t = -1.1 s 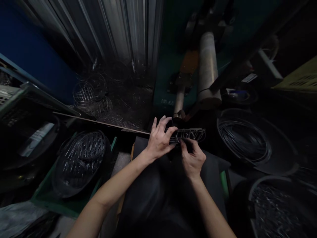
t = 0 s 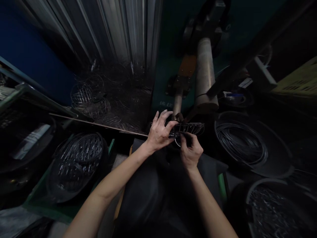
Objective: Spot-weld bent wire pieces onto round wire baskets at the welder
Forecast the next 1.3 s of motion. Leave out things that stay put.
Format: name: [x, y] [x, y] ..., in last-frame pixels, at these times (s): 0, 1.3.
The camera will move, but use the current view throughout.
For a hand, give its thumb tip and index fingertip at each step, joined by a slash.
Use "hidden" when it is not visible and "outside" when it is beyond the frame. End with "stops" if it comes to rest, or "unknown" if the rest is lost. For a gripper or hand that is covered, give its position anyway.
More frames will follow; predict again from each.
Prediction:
round wire basket: [180, 129] [146, 171]
left hand: [174, 134]/[176, 123] [118, 182]/[123, 188]
right hand: [182, 136]/[182, 134] [171, 158]/[170, 156]

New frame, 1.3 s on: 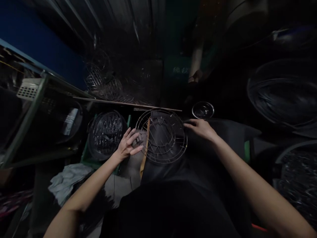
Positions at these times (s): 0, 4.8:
round wire basket: [161, 136] [272, 71]
left hand: [138, 144]/[143, 148] [198, 60]/[180, 58]

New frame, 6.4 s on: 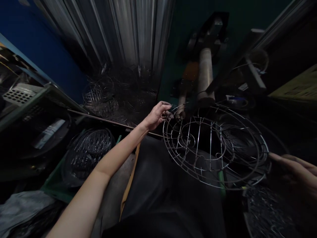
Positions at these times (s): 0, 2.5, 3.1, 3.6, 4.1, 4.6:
round wire basket: [211, 145] [200, 180] [161, 139] [165, 142] [166, 138] [175, 134]
small bent wire piece: hidden [277, 205] [211, 164] [194, 147] [194, 143] [200, 145]
left hand: [171, 106]/[170, 106] [180, 145]/[173, 145] [126, 134]/[119, 135] [127, 135]/[122, 137] [145, 139]/[131, 127] [161, 129]/[148, 111]
right hand: [266, 156]/[274, 158] [265, 197]/[269, 200] [209, 163]/[208, 164] [195, 144]/[193, 142] [189, 140]/[189, 141] [195, 140]/[196, 140]

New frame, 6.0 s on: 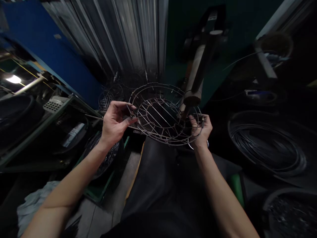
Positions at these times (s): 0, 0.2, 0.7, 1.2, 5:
round wire basket: [163, 114] [164, 114] [167, 119] [179, 149] hidden
left hand: [140, 119]/[128, 107] [140, 120]/[128, 109] [144, 128]/[131, 115] [206, 126]/[185, 110] [160, 157]/[162, 148]
right hand: [190, 116]/[195, 118] [190, 116]/[195, 118] [211, 126]/[218, 122] [233, 154]/[229, 127] unknown

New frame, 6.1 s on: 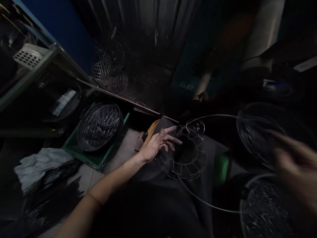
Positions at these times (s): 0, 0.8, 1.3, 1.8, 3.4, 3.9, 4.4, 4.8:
large wire ring: [225, 163] [181, 150] [183, 150] [184, 149] [184, 153] stops
round wire grate with parallel bars: hidden hidden hidden hidden hidden [105, 117] [115, 98] [186, 150]
left hand: [165, 127]/[176, 126] [155, 135]/[159, 130] [157, 134]/[161, 130] [155, 136]/[160, 131] [102, 121]/[96, 119] [99, 116]/[95, 116] [93, 107]/[91, 105] [168, 140]/[167, 130]
right hand: [249, 139]/[247, 128] [208, 144]/[206, 141] [210, 150]/[208, 145] [208, 151]/[206, 146] unknown

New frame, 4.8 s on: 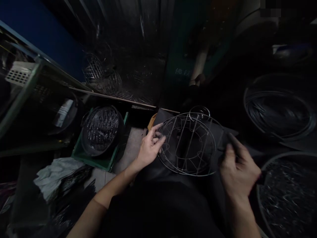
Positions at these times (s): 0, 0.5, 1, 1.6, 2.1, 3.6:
petal-patterned wire basket frame: [191, 144] [187, 145] [185, 144] [191, 124] [197, 132] [196, 135]
large wire ring: [191, 144] [187, 145] [185, 143] [192, 121] [198, 130] [197, 133]
round wire grate with parallel bars: [186, 144] [187, 143] [185, 144] [192, 136] [199, 139] [198, 143]
left hand: [166, 136]/[164, 125] [167, 130]/[170, 122] [166, 130]/[167, 123] [164, 133]/[167, 125] [203, 140]/[211, 114] [184, 138]/[194, 121]
right hand: [231, 146]/[233, 134] [218, 148]/[215, 139] [208, 154]/[210, 153] [218, 146]/[214, 142] [211, 144]/[206, 141] unknown

